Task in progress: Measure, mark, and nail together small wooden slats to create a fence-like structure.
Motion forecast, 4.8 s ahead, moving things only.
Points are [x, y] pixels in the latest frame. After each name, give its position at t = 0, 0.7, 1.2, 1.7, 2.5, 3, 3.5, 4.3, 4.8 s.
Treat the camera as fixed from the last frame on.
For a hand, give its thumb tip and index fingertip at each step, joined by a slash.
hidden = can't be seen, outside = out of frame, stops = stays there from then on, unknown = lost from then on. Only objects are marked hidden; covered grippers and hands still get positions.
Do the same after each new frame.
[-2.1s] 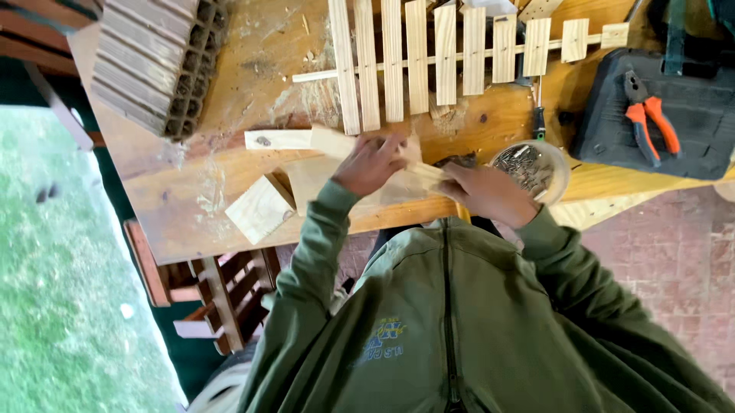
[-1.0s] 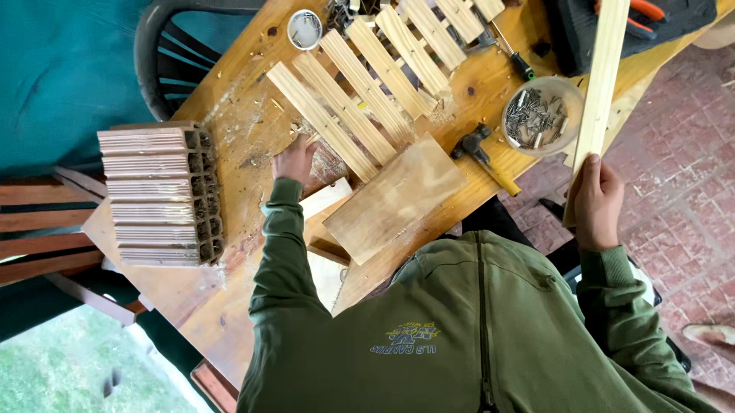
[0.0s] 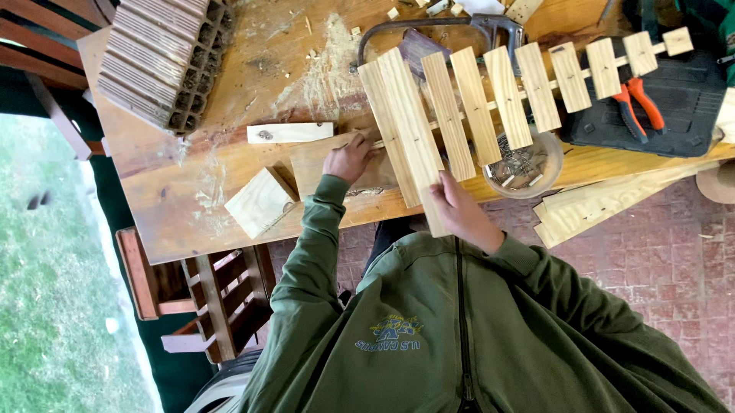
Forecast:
long loose pine slat: [413, 140] [372, 145] [363, 145] [362, 140] [357, 134] [357, 128] stops
fence-like assembly of wooden slats: [508, 99] [486, 111] [495, 107] stops
left hand: [374, 155]/[371, 143] [369, 160]/[358, 146] [372, 163]/[364, 143] [373, 162]/[366, 135] [370, 152]/[359, 126] [379, 159]/[357, 121] stops
right hand: [432, 190]/[433, 182] [395, 195]/[398, 200] [376, 197]/[380, 216] [385, 207]/[385, 223] [381, 211]/[379, 218] stops

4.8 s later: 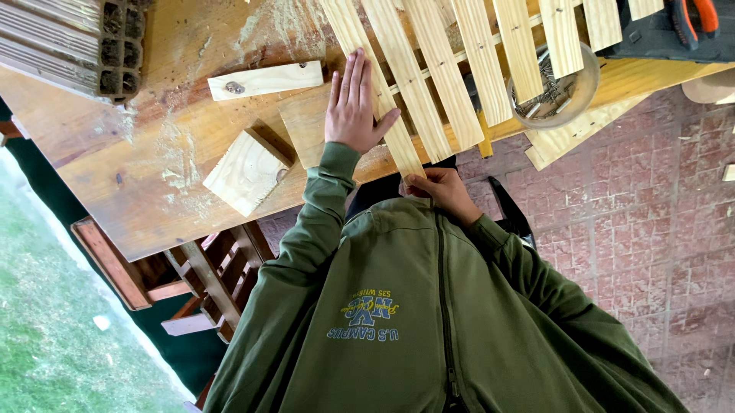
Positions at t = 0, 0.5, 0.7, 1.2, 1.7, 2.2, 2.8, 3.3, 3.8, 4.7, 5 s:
long loose pine slat: [370, 73] [373, 80] [375, 81] [376, 87] [374, 89] [377, 88] [377, 86] [375, 89] [377, 86] [375, 93] [372, 94]
small metal nail: hidden hidden hidden hidden hidden hidden hidden [581, 124] [399, 114] [369, 91] [365, 92]
right hand: [409, 176]/[407, 189] [410, 175]/[410, 189] [410, 175]/[409, 187] [512, 158]/[507, 160] [536, 102]/[534, 104] [543, 102]/[541, 107] [583, 92]/[591, 84] [588, 128]/[639, 120] [405, 114]/[410, 83] [378, 89]/[364, 70] [373, 91]/[358, 67]

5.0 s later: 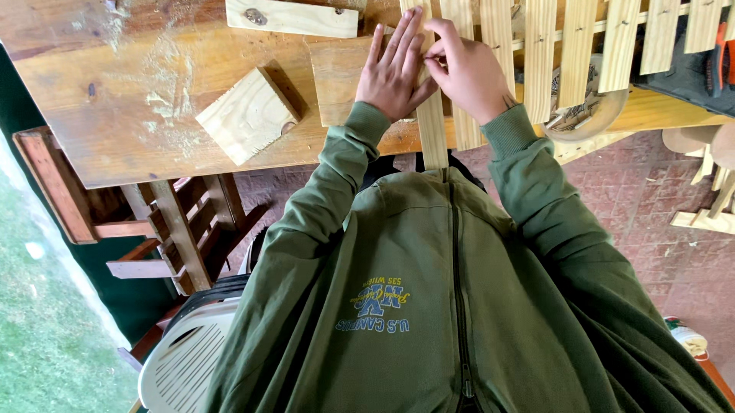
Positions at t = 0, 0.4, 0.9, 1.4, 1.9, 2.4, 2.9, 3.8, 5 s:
small metal nail: [421, 57] [425, 57] [425, 61] [425, 62] [452, 45] [457, 66] [425, 63] [421, 62] [418, 64]
left hand: [441, 76]/[424, 29] [432, 74]/[419, 59] [428, 73]/[415, 64] [423, 72]/[422, 51] [429, 77]/[422, 58] [431, 76]/[425, 58] [426, 77]/[419, 53] [419, 77]/[420, 56] [418, 73]/[422, 57]
right hand: [428, 59]/[425, 27] [431, 62]/[438, 38] [431, 67]/[435, 48] [432, 68]/[440, 47] [454, 49]/[467, 32] [464, 63]/[481, 41] [430, 63]/[434, 41] [428, 65]/[428, 46] [429, 71]/[422, 66]

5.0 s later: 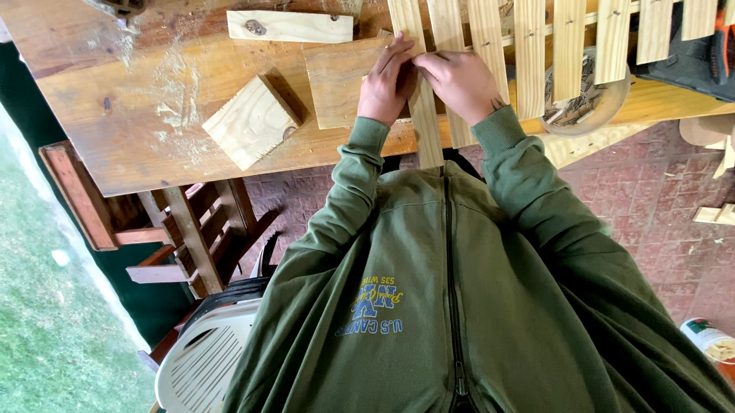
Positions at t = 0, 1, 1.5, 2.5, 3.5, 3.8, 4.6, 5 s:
small metal nail: [411, 60] [412, 47] [445, 49] [443, 63] [416, 61] stops
left hand: [412, 69]/[415, 52] [420, 66]/[404, 41] [423, 73]/[412, 55] [424, 73]/[414, 56] [419, 72]/[414, 53] [416, 72]/[415, 54] [417, 70]/[416, 61] [414, 69]/[415, 61]
right hand: [423, 66]/[415, 61] [428, 45]/[423, 51] [447, 53]/[445, 54] [447, 62]/[450, 57] [422, 60]/[421, 57] [420, 67]/[419, 64] [425, 73]/[419, 70] [424, 73]/[417, 72]

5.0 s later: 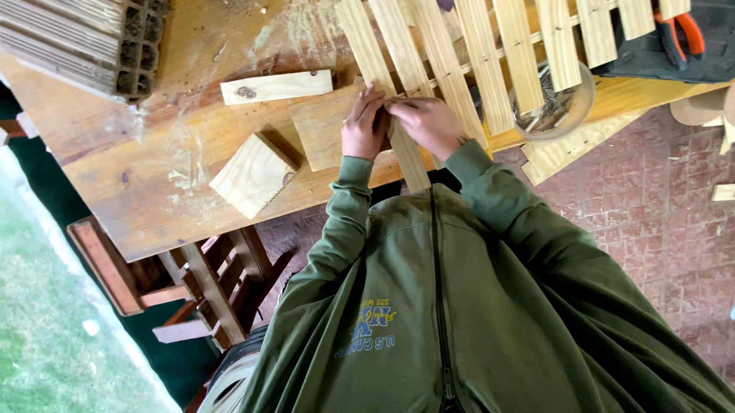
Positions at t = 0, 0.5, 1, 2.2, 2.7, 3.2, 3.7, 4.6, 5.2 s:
right hand: [394, 112]/[387, 113] [391, 107]/[386, 106] [389, 100]/[389, 95] [393, 103]/[389, 97] [397, 103]/[388, 96] [395, 104]/[387, 102] [397, 106]/[386, 105] [397, 116]/[388, 98] [479, 165]/[484, 172]

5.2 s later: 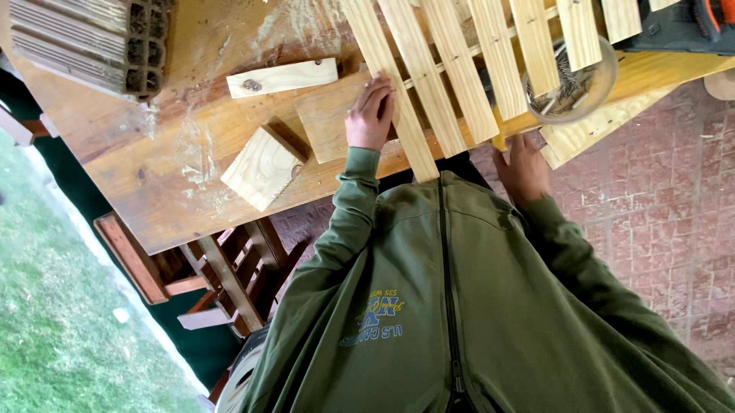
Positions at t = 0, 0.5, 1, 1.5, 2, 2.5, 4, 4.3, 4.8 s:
yellow-handled hammer: [494, 117] [500, 126] [542, 205] [436, 111] [429, 106] stops
right hand: [492, 149]/[498, 156] [499, 142]/[509, 131] [520, 217]/[526, 219] [431, 126]/[448, 132] [420, 120]/[440, 120] [413, 123]/[436, 129] stops

